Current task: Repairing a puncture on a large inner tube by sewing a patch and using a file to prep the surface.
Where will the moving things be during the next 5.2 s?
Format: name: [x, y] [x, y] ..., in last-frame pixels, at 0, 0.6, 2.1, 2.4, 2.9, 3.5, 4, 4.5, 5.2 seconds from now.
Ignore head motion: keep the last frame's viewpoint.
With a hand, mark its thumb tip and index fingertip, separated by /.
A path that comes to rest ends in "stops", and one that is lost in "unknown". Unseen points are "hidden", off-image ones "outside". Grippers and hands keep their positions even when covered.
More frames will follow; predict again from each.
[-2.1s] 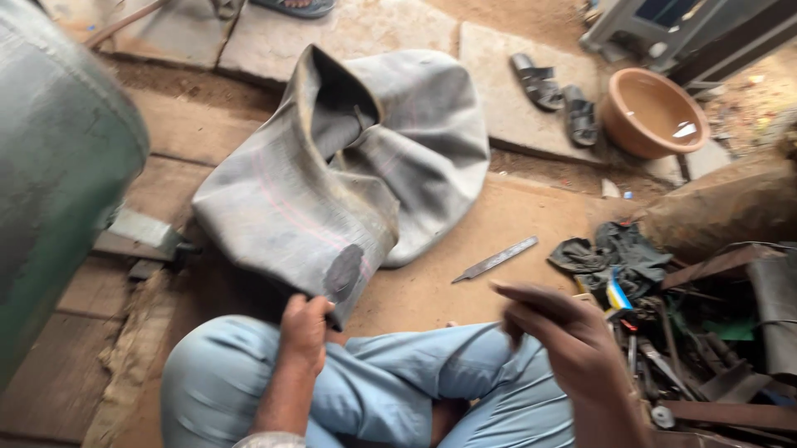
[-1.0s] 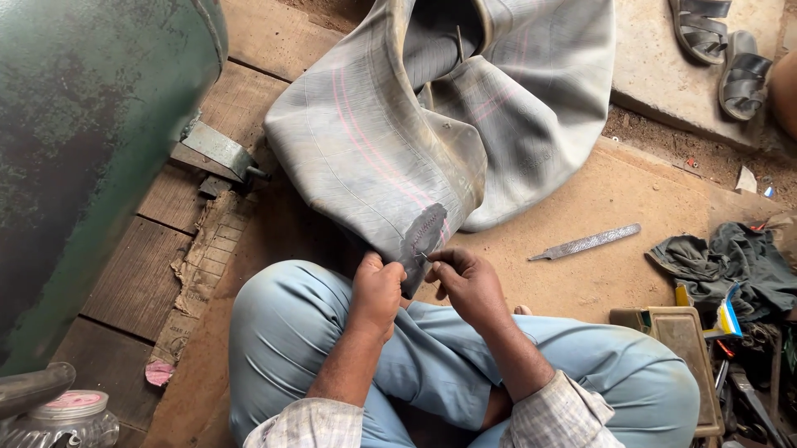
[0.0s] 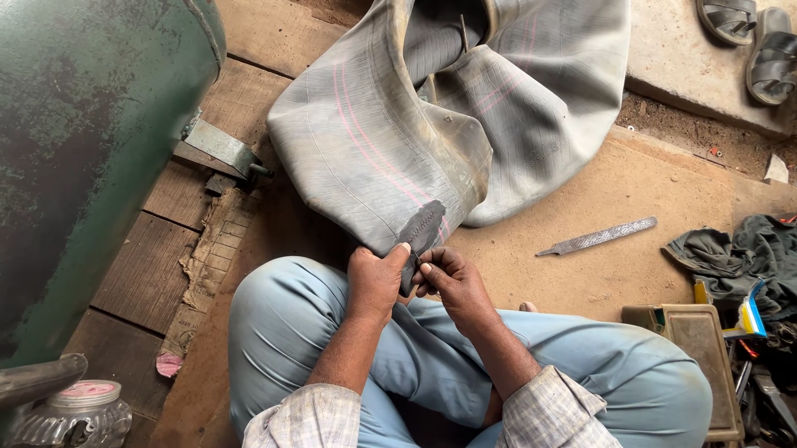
sewing needle with pink thread: [417, 260] [415, 259] [423, 259] [410, 246] [406, 200] [414, 50] [434, 137] [447, 192] [426, 238]
left hand: [406, 245]/[409, 253] [405, 247]/[409, 255] [401, 251]/[403, 258] [404, 253]/[411, 260] [406, 254]/[408, 260] [418, 250]/[419, 253] [424, 242]/[420, 248] [398, 225]/[413, 228] [398, 238]/[411, 237]
right hand: [424, 266]/[420, 262] [420, 261]/[416, 262] [424, 261]/[430, 259] [412, 246]/[417, 243] [408, 191]/[411, 194] [420, 63]/[412, 47] [500, 22]/[489, 27] [448, 192]/[443, 185] [429, 239]/[426, 244]

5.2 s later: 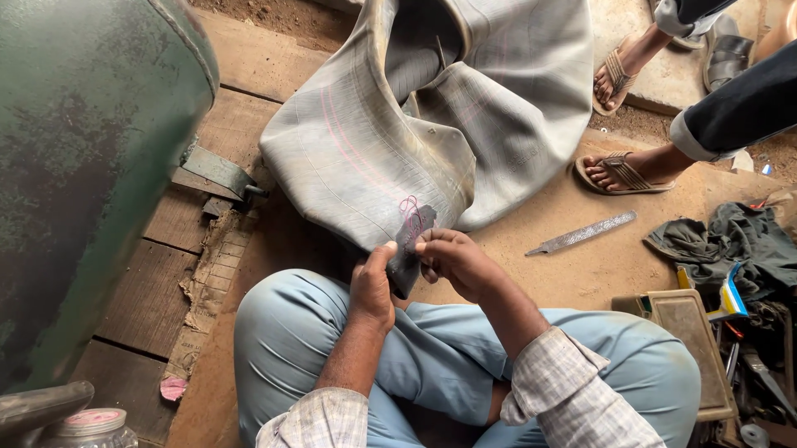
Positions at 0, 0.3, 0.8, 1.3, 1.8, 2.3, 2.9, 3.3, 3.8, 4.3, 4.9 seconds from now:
sewing needle with pink thread: [417, 243] [413, 218] [404, 214] [402, 211] [495, 247] [506, 224] [533, 216] [509, 222] [503, 200] [586, 193] [512, 203]
left hand: [391, 244]/[404, 243] [401, 249]/[406, 250] [402, 251]/[408, 253] [404, 255]/[409, 261] [396, 252]/[395, 270] [389, 239]/[397, 244] [383, 239]/[389, 244] [451, 264]/[412, 216] [423, 207]/[419, 204] [388, 160]/[383, 161] [309, 161]/[286, 144]
right hand: [420, 244]/[418, 248] [418, 218]/[423, 229] [407, 208]/[405, 221] [406, 207]/[405, 218] [504, 247]/[501, 237] [515, 224]/[511, 223] [538, 216]/[536, 220] [511, 229]/[511, 229] [539, 187]/[534, 194] [629, 165]/[614, 175] [517, 206]/[508, 197]

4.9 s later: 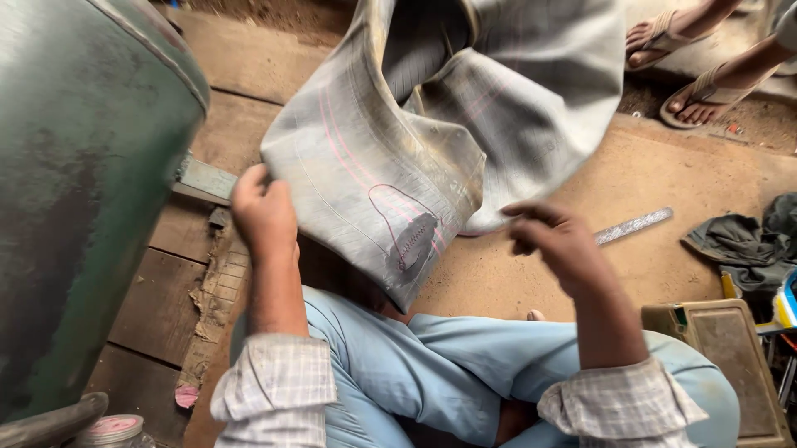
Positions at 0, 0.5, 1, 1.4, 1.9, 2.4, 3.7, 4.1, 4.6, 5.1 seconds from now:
large gray inner tube: [423, 122] [408, 140] [400, 142] [394, 141] [394, 144] [401, 140] [406, 139] [405, 139] [404, 143] [400, 145]
sewing needle with pink thread: [508, 221] [412, 279] [404, 280] [396, 268] [396, 269] [400, 269] [398, 277] [401, 268] [399, 286] [393, 295]
left hand: [289, 187]/[265, 169] [377, 275]/[380, 281] [375, 276]/[388, 283] [397, 302]/[387, 292] [399, 304]/[393, 299] [399, 299]/[389, 301] [396, 297]/[390, 297] [396, 297]/[390, 294] [390, 309]/[391, 309] [396, 270]/[398, 271]
right hand: [514, 225]/[504, 214] [418, 282]/[419, 276] [413, 281]/[410, 276] [397, 269]/[400, 259] [399, 260]/[400, 260] [397, 260]/[399, 260] [399, 272]/[398, 269] [397, 256]/[401, 260] [395, 276]/[400, 273] [394, 300]/[406, 300]

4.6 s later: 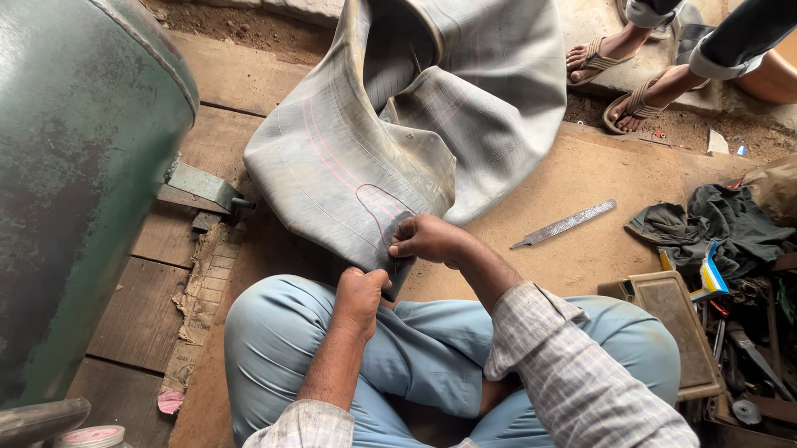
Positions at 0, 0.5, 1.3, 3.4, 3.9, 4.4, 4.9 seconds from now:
sewing needle with pink thread: [394, 260] [389, 268] [413, 250] hidden hidden [420, 267] [404, 256]
left hand: [387, 280]/[388, 281] [392, 243]/[393, 246] [385, 242]/[381, 242] [365, 233]/[377, 235] [366, 235]/[376, 237] [366, 233]/[382, 240] [367, 231]/[383, 239]
right hand: [390, 250]/[394, 249] [391, 271]/[401, 273] [430, 253]/[424, 252] unknown

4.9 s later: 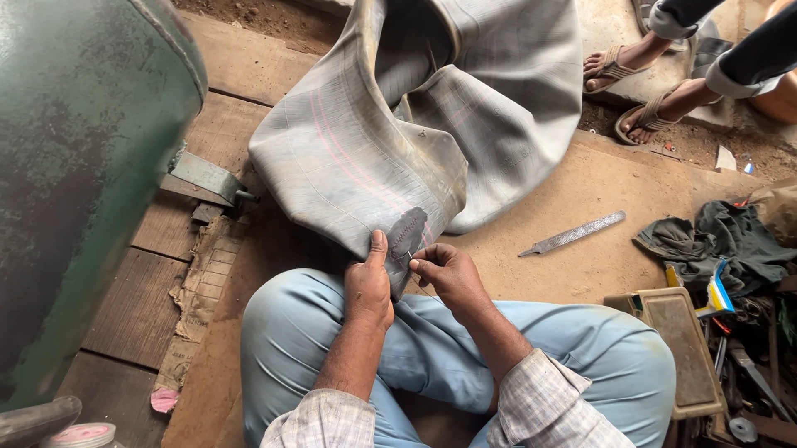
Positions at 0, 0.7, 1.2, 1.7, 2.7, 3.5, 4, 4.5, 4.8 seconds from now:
sewing needle with pink thread: [410, 256] [405, 263] [404, 262] [404, 258] [405, 257] [398, 248] [401, 200] [421, 56] [428, 247]
left hand: [375, 231]/[389, 239] [393, 249]/[398, 249] [393, 251]/[399, 253] [395, 251]/[400, 256] [393, 254]/[399, 264] [392, 252]/[401, 254] [399, 249]/[405, 259] [394, 249]/[404, 253] [381, 239]/[400, 238]
right hand: [412, 264]/[414, 262] [408, 268]/[409, 262] [407, 267]/[408, 261] [405, 262]/[405, 260] [409, 262]/[415, 262] [401, 246]/[412, 246] [399, 194]/[401, 204] [469, 5]/[459, 33] [431, 248]/[428, 242]

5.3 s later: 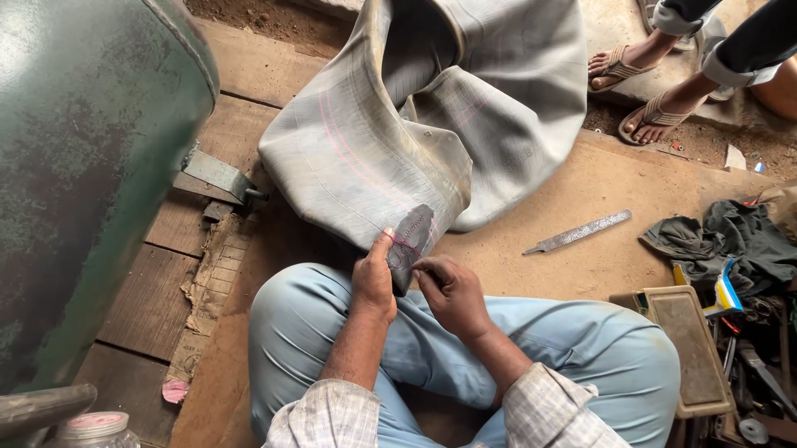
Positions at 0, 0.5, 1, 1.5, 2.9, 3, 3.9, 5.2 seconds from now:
large gray inner tube: [413, 124] [411, 123] [409, 125] [415, 123] [433, 112] [433, 112] [422, 113] [421, 117]
sewing needle with pink thread: [413, 266] [411, 276] [425, 250] [507, 208] [590, 231] [546, 233] [407, 267] [493, 207]
left hand: [384, 229]/[402, 234] [379, 229]/[401, 239] [382, 226]/[395, 232] [382, 238]/[325, 218] [370, 172]/[369, 177] [372, 172]/[374, 174] [391, 167]/[391, 171] [330, 219]/[283, 206]
right hand: [419, 271]/[419, 264] [411, 283]/[415, 280] [425, 278]/[425, 259] [533, 212]/[515, 201] [673, 231]/[647, 221] [573, 236]/[558, 226] [402, 285]/[413, 285] [517, 189]/[513, 175]

